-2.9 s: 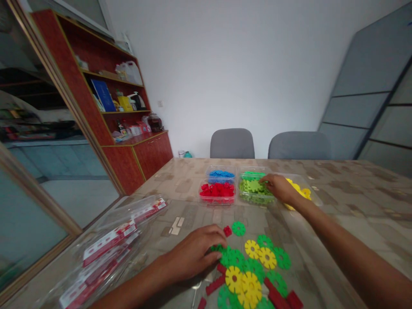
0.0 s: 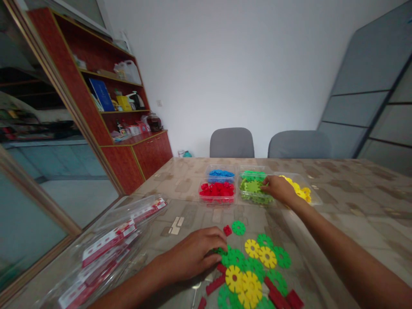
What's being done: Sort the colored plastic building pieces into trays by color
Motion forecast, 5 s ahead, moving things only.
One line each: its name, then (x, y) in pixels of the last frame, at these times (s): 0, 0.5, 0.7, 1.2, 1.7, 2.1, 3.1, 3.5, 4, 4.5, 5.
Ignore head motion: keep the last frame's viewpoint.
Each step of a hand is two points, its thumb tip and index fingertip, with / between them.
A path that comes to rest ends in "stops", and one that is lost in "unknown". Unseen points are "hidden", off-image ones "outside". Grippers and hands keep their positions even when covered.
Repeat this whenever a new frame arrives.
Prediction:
lime green flower disc: (261, 185) (261, 173) (259, 182) hidden hidden hidden hidden hidden hidden hidden hidden
right hand: (261, 186)/(263, 182) (263, 177)/(265, 174) (260, 179)/(263, 175) (254, 185)/(253, 180) (260, 182)/(261, 178) (263, 187)/(263, 182) (246, 185)/(247, 180) (251, 177)/(252, 173) (255, 179)/(254, 175) (261, 180)/(261, 177) (241, 192)/(239, 186)

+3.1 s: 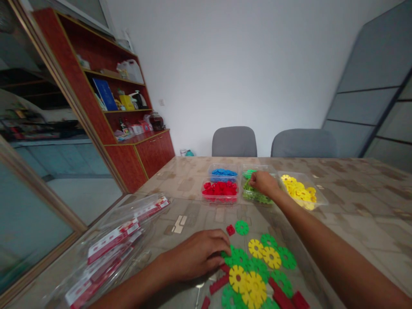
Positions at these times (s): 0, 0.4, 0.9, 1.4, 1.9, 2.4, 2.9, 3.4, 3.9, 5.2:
right hand: (248, 184)/(250, 179) (254, 176)/(255, 172) (257, 178)/(257, 174) (263, 180)/(263, 176) (244, 191)/(241, 185) (259, 184)/(263, 194) (269, 183)/(264, 184) (254, 184)/(252, 180) (247, 192)/(245, 187) (269, 278)/(253, 267)

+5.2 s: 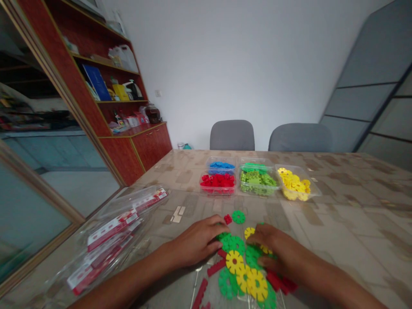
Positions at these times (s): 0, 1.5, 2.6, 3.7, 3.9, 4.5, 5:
green flower disc: (224, 238) (216, 231) stops
bunch of green flower discs: (237, 245) (229, 241) (265, 160) hidden hidden hidden hidden
pair of red bricks: (218, 265) (218, 265) (218, 265) (218, 265) (218, 265) (220, 261) (209, 263)
bunch of red bricks: (281, 282) (281, 282) (281, 282) (281, 282) (283, 282) (273, 271) (268, 270)
left hand: (224, 246)/(232, 242) (209, 236)/(216, 231) (212, 239)/(221, 232) (218, 242)/(229, 233) (225, 256)/(234, 246) (215, 270)/(224, 264) (201, 269)/(208, 264)
right hand: (263, 262)/(248, 253) (233, 251)/(224, 232) (260, 162)/(262, 160) (291, 281)/(273, 260) (297, 306)/(264, 262) (286, 284)/(262, 262) (292, 284)/(272, 272)

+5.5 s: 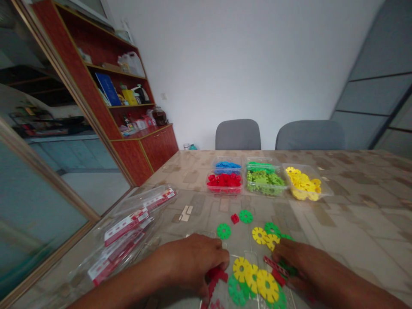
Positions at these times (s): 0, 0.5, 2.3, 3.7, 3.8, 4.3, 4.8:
yellow flower disc: (259, 235) (259, 235) (259, 235) (262, 238) (264, 240) (258, 247) (251, 256)
yellow flower disc: (273, 242) (273, 242) (273, 242) (268, 238) (269, 235) (261, 245) (250, 256)
yellow flower disc: (242, 269) (242, 269) (248, 254) (235, 253) (235, 253) (235, 254) (240, 264)
stack of yellow flower discs: (263, 282) (263, 282) (263, 282) (263, 282) (263, 282) (263, 281) (250, 262)
curved red toothed piece: hidden hidden (246, 284) (249, 292) stops
pair of red bricks: (217, 276) (216, 266) hidden hidden hidden hidden hidden
left hand: (205, 301)/(221, 275) (206, 276)/(217, 271) outside/(250, 289) (228, 241)/(231, 241) (227, 244)/(232, 242) (232, 266)/(237, 250) (240, 259)/(236, 251)
right hand: (291, 277)/(278, 271) (297, 286)/(277, 271) unknown

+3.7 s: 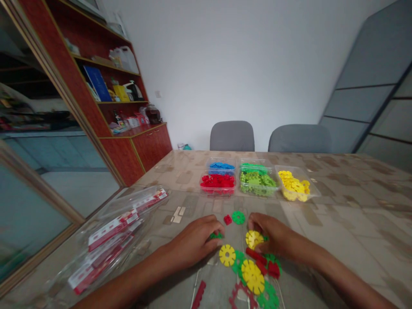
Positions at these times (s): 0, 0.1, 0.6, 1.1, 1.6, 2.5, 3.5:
yellow flower disc: (253, 239) (255, 240) (249, 248) (242, 257) (283, 180) hidden hidden
yellow flower disc: (259, 239) (261, 236) (252, 245) (242, 257) (283, 180) hidden hidden
yellow flower disc: (227, 255) (227, 255) (227, 256) (232, 266) (284, 183) hidden hidden
stack of yellow flower discs: (253, 276) (253, 276) (253, 282) (242, 263) (286, 185) hidden hidden
green flower disc: (280, 242) (280, 242) (280, 242) (280, 242) (280, 242) (281, 247) (278, 267)
green flower disc: (274, 261) (274, 261) (274, 261) (274, 261) (274, 261) (274, 261) (281, 275)
bunch of red bricks: (266, 264) (266, 264) (266, 264) (266, 264) (266, 264) (266, 264) (241, 224)
left hand: (220, 243)/(223, 242) (219, 245)/(224, 243) (224, 268)/(228, 251) (231, 261)/(228, 253) (223, 239)/(227, 238) (229, 244)/(235, 237) (241, 232)/(249, 229)
right hand: (263, 249)/(257, 236) (263, 247)/(259, 238) (269, 288)/(248, 270) (248, 270)/(240, 257) (281, 185)/(281, 187) (295, 261)/(282, 248) (287, 272)/(271, 258)

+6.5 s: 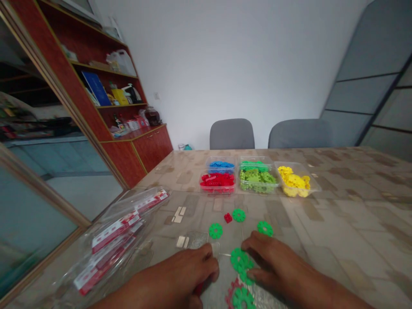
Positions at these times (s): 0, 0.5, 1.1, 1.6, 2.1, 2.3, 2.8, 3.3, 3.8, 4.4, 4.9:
green flower disc: (216, 231) (216, 231) (216, 231) (216, 231) (216, 231) (216, 231) (216, 231) (216, 231) (214, 229) (215, 232) (235, 218)
green flower disc: (265, 228) (265, 228) (265, 228) (265, 228) (265, 228) (265, 228) (265, 228) (265, 228) (265, 228) (265, 228) (265, 219)
bunch of green flower discs: (243, 264) (241, 260) (254, 252) (262, 248) (263, 246) (263, 246) (263, 246) (263, 246) (261, 247) (260, 245) (269, 221)
green flower disc: (243, 300) (243, 300) (243, 300) (243, 300) (244, 292) hidden hidden hidden (268, 257) (263, 251) (270, 226)
long red brick: hidden (216, 228) (225, 219) (228, 288) (227, 283) (225, 282) (216, 185) hidden hidden hidden hidden
curved red toothed piece: (232, 293) (232, 293) (232, 293) (235, 288) (233, 287) (238, 285) (221, 186) hidden hidden hidden hidden
left hand: outside/(208, 293) (214, 238)/(227, 227) (226, 227)/(230, 226) outside/(243, 292) outside/(235, 288) outside/(234, 284) (220, 195)/(219, 189) (217, 192)/(223, 186) (217, 241)/(221, 230) (211, 241)/(214, 229) (231, 221)/(239, 213)
right hand: (256, 274)/(248, 262) (254, 272)/(242, 259) (260, 255)/(251, 249) (266, 243)/(262, 240) (257, 307)/(249, 287) (253, 303)/(250, 287) (249, 287)/(245, 291) (249, 307)/(249, 308) (272, 251)/(262, 239) (271, 255)/(263, 243) (271, 229)/(264, 219)

